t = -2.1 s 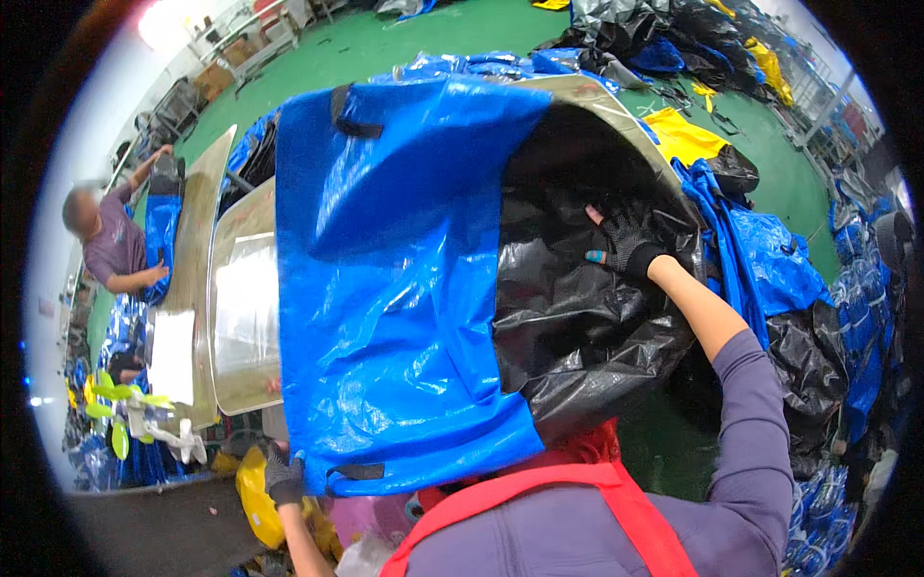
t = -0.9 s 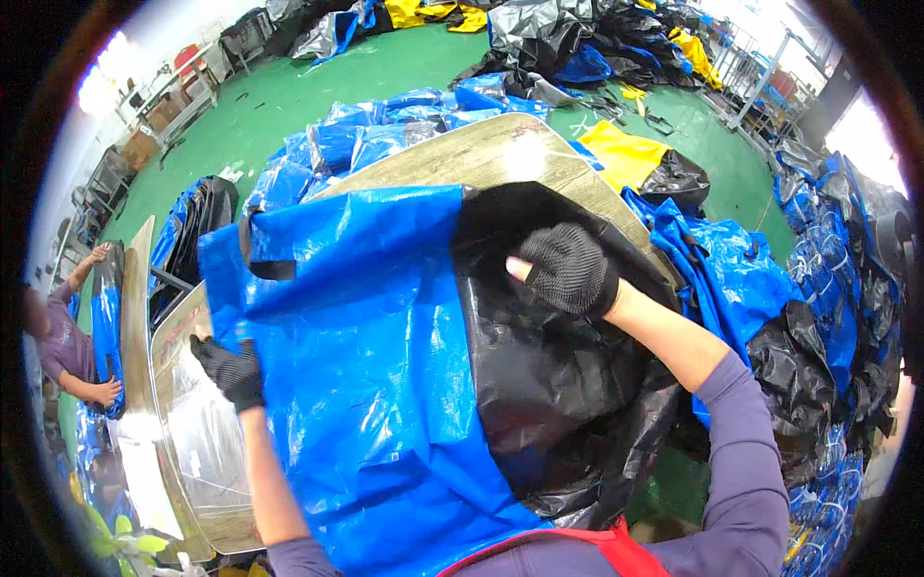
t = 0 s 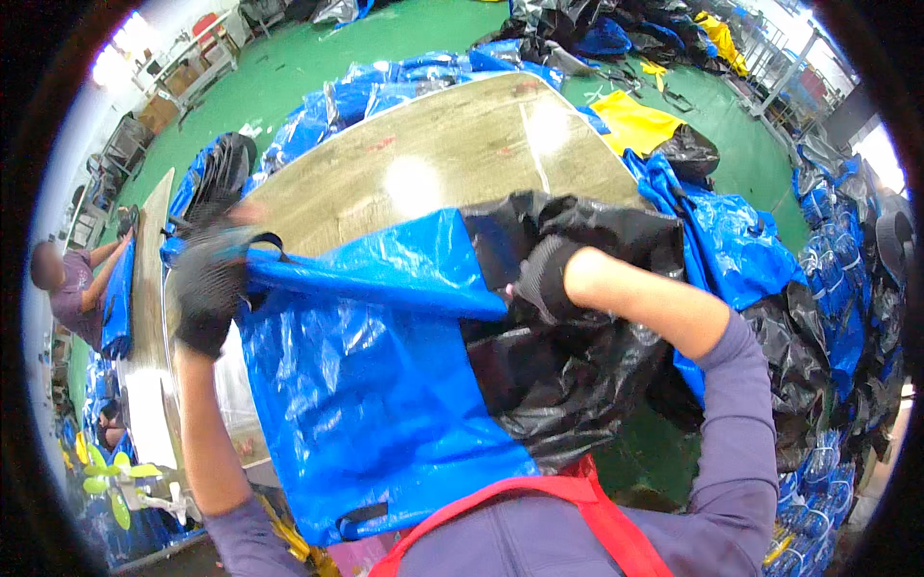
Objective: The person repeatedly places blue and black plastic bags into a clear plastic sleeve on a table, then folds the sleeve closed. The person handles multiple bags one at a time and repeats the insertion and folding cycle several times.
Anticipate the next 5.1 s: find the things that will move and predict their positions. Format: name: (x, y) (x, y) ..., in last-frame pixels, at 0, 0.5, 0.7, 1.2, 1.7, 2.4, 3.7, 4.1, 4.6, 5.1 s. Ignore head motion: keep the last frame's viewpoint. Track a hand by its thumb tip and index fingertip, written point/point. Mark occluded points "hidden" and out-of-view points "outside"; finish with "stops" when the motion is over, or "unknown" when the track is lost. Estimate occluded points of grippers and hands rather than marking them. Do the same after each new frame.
blue and black plastic bag: (440, 353) (448, 354) (453, 348) (468, 328) (457, 277) (431, 303) (459, 304) (431, 314) (436, 318) (447, 307)
left hand: (225, 291)/(229, 277) (422, 336)/(422, 292) (486, 322)/(494, 282) (531, 327)/(549, 276) (573, 313)/(589, 279) (270, 409)/(271, 411) (464, 368)/(483, 336) (260, 402)/(277, 387) (267, 370)/(258, 368) (465, 341)/(452, 284)
right hand: (545, 305)/(526, 292) (528, 276)/(525, 223) (588, 419)/(564, 368) (608, 411)/(600, 385) (566, 278)/(554, 258) (569, 263)/(571, 253) (516, 251)/(525, 242) (507, 240)/(521, 226) (519, 232)/(532, 229) (539, 255)/(530, 223)

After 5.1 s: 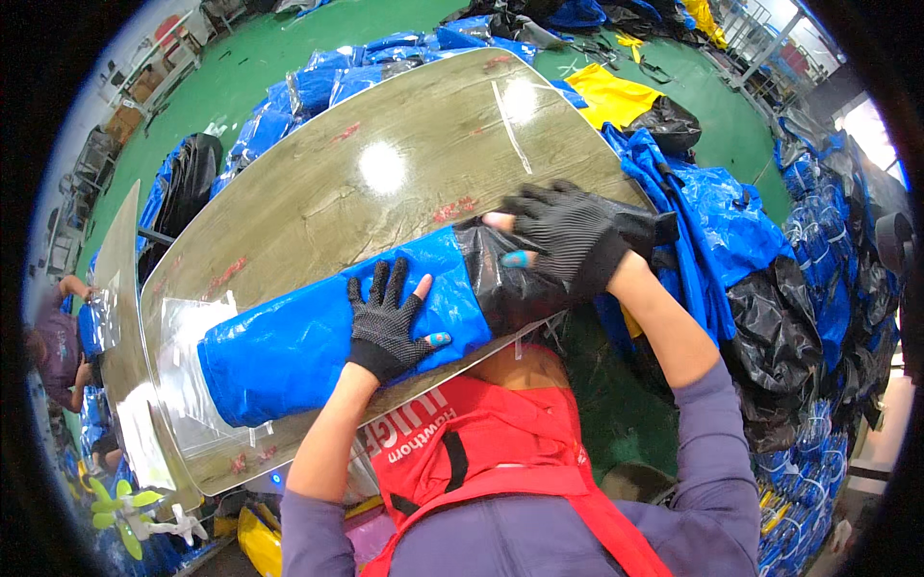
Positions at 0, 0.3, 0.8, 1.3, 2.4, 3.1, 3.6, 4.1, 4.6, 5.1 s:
blue and black plastic bag: (426, 303) (428, 295) (350, 338) (369, 346) (435, 295) (430, 297) (457, 296) (493, 309) (490, 339) (492, 342)
clear plastic sleeve: (185, 361) (185, 361) (185, 361) (185, 361) (185, 361) (185, 361) (221, 404) (288, 337) (298, 341) (301, 343)
left hand: (447, 337)/(430, 277) (513, 296)/(488, 235) (502, 342)/(506, 303) (397, 357)/(381, 307) (472, 326)/(472, 262) (443, 247)/(448, 214) (380, 376)/(378, 362) (386, 342)/(366, 310) (368, 348)/(360, 338) (364, 344)/(359, 336)
right hand: (519, 242)/(509, 208) (565, 237)/(579, 201) (449, 310)/(442, 253) (379, 339)/(392, 264) (394, 371)/(381, 329) (478, 334)/(473, 273) (508, 301)/(504, 286) (541, 317)/(539, 279) (536, 326)/(528, 294) (531, 321)/(521, 293)

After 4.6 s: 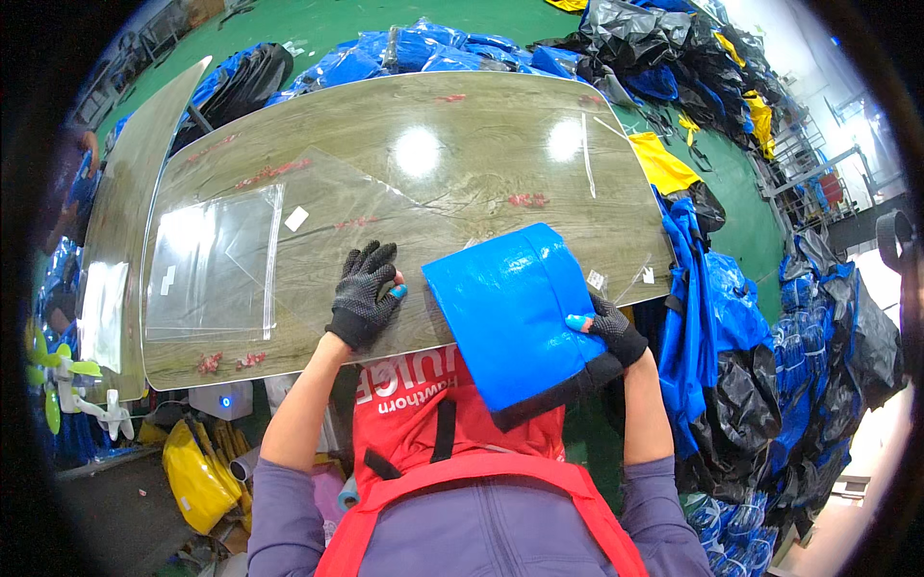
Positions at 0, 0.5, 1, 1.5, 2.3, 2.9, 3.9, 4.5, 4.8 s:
blue and black plastic bag: (520, 320) (524, 321) (524, 320) (525, 323) (435, 382) (426, 378) (466, 389) (443, 397) (447, 399)
clear plastic sleeve: (346, 252) (348, 257) (347, 257) (347, 259) (398, 260) (431, 247) (493, 291) (468, 340) (469, 355)
left hand: (400, 290)/(395, 278) (398, 285)/(395, 277) (398, 281)/(393, 276) (398, 279)/(392, 272) (404, 332)/(401, 317) (367, 313)/(360, 292) (417, 374)/(413, 353) (407, 412)/(398, 368) (401, 395)/(400, 357)
right hand: (569, 318)/(562, 293) (569, 310)/(559, 289) (571, 308)/(561, 287) (572, 308)/(561, 288) (491, 294)/(490, 294) (496, 346)/(498, 343) (519, 376)/(505, 369) (507, 445)/(496, 413) (515, 406)/(495, 378)

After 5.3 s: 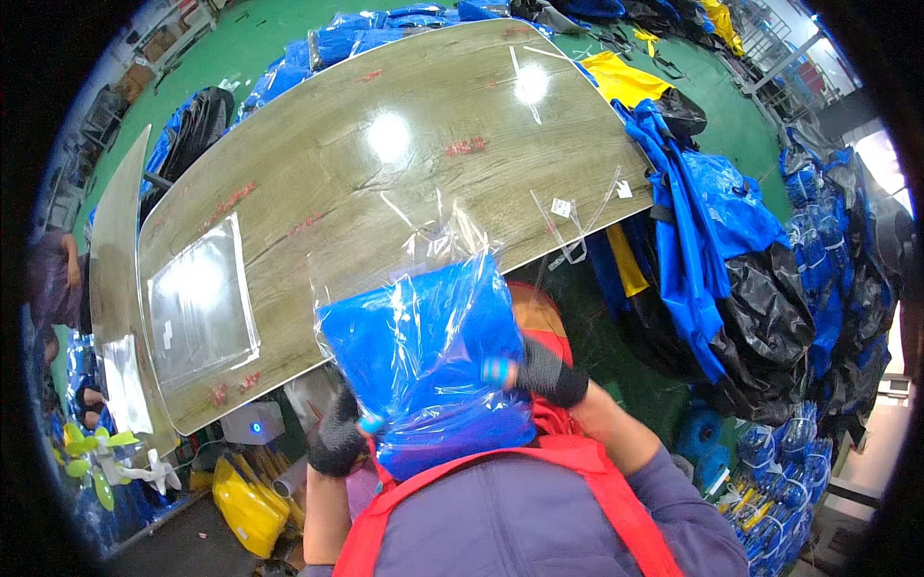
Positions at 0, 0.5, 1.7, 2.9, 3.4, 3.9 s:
blue and black plastic bag: (430, 364) (446, 363) (461, 298) (470, 292) (435, 351) (441, 324)
clear plastic sleeve: (419, 329) (433, 327) (463, 314) (470, 261) (429, 328) (435, 304)
left hand: (382, 376)/(376, 341) (373, 373)/(369, 343) (367, 331)/(323, 293) (317, 187)/(322, 131) (329, 271)/(356, 282) (340, 234)/(358, 242)
right hand: (489, 376)/(469, 334) (495, 366)/(472, 322) (526, 210)/(498, 181) (401, 138)/(383, 145) (476, 244)/(467, 239) (482, 178)/(479, 181)

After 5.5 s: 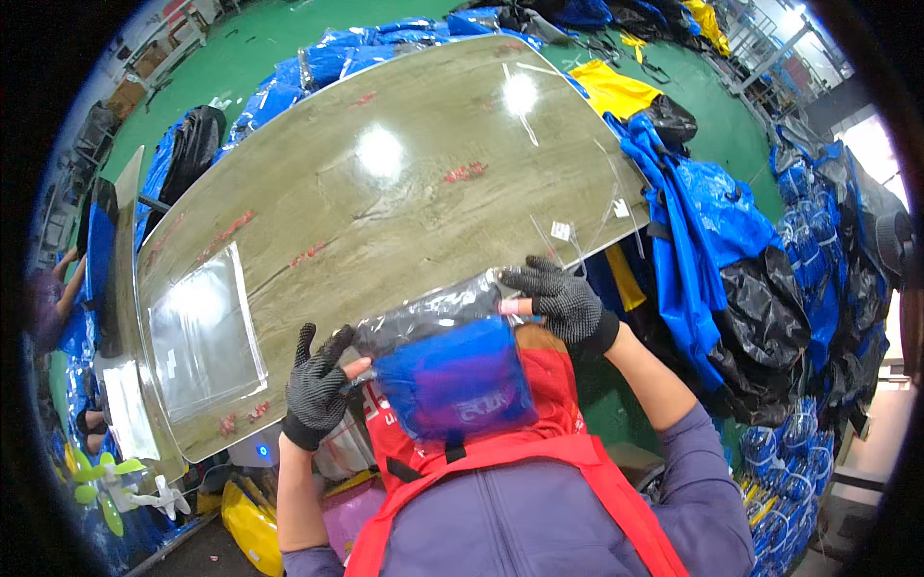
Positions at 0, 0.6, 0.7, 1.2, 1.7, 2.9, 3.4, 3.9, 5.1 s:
blue and black plastic bag: (450, 368) (423, 359) (382, 253) (338, 130) (308, 20) hidden hidden hidden hidden
clear plastic sleeve: (448, 358) (421, 342) (375, 248) (334, 128) (308, 20) hidden hidden hidden hidden
blue and black plastic bag: (736, 245) (746, 259) (749, 259) (554, 212) (455, 246) (413, 286) (423, 263) (440, 233) (456, 243)
left hand: (335, 372)/(353, 351) (350, 295)/(362, 286) (292, 213)/(317, 199) (241, 159)/(281, 155) (225, 266)/(212, 263) (278, 483)/(291, 486) (535, 412)/(545, 379) (266, 197)/(252, 204) (312, 256)/(287, 231)
right hand: (527, 302)/(501, 289) (685, 204)/(694, 192) (715, 187)/(715, 190) (488, 414)/(480, 397) (634, 177)/(638, 169) (505, 171)/(496, 138) (474, 149)/(468, 125) (491, 172)/(484, 134) (537, 222)/(516, 210)

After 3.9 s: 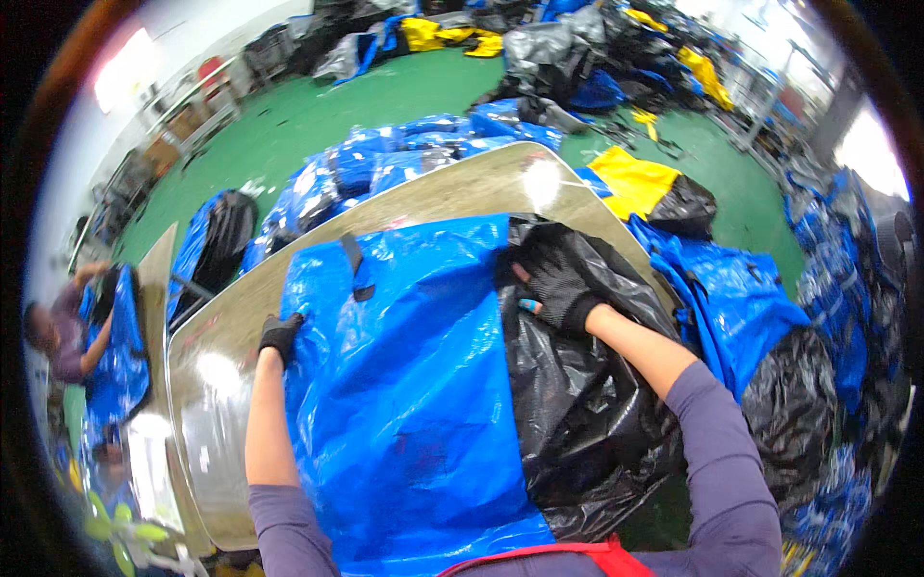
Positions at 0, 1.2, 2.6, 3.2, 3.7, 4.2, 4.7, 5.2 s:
blue and black plastic bag: (476, 382) (495, 425) (544, 460) (498, 438) (449, 444) (456, 423) (473, 471) (486, 440)
left hand: (300, 315)/(286, 317) (351, 399)/(325, 368) (527, 392)/(527, 343) (431, 457)/(451, 435) (309, 535)/(306, 523) (382, 407)/(352, 346) (416, 445)/(424, 412) (334, 478)/(319, 441)
right hand: (523, 304)/(515, 264) (570, 365)/(550, 354) (613, 505)/(603, 486) (555, 364)/(560, 354) (559, 351)/(565, 332) (556, 362)/(563, 346) (554, 370)/(562, 336) (556, 394)/(549, 381)

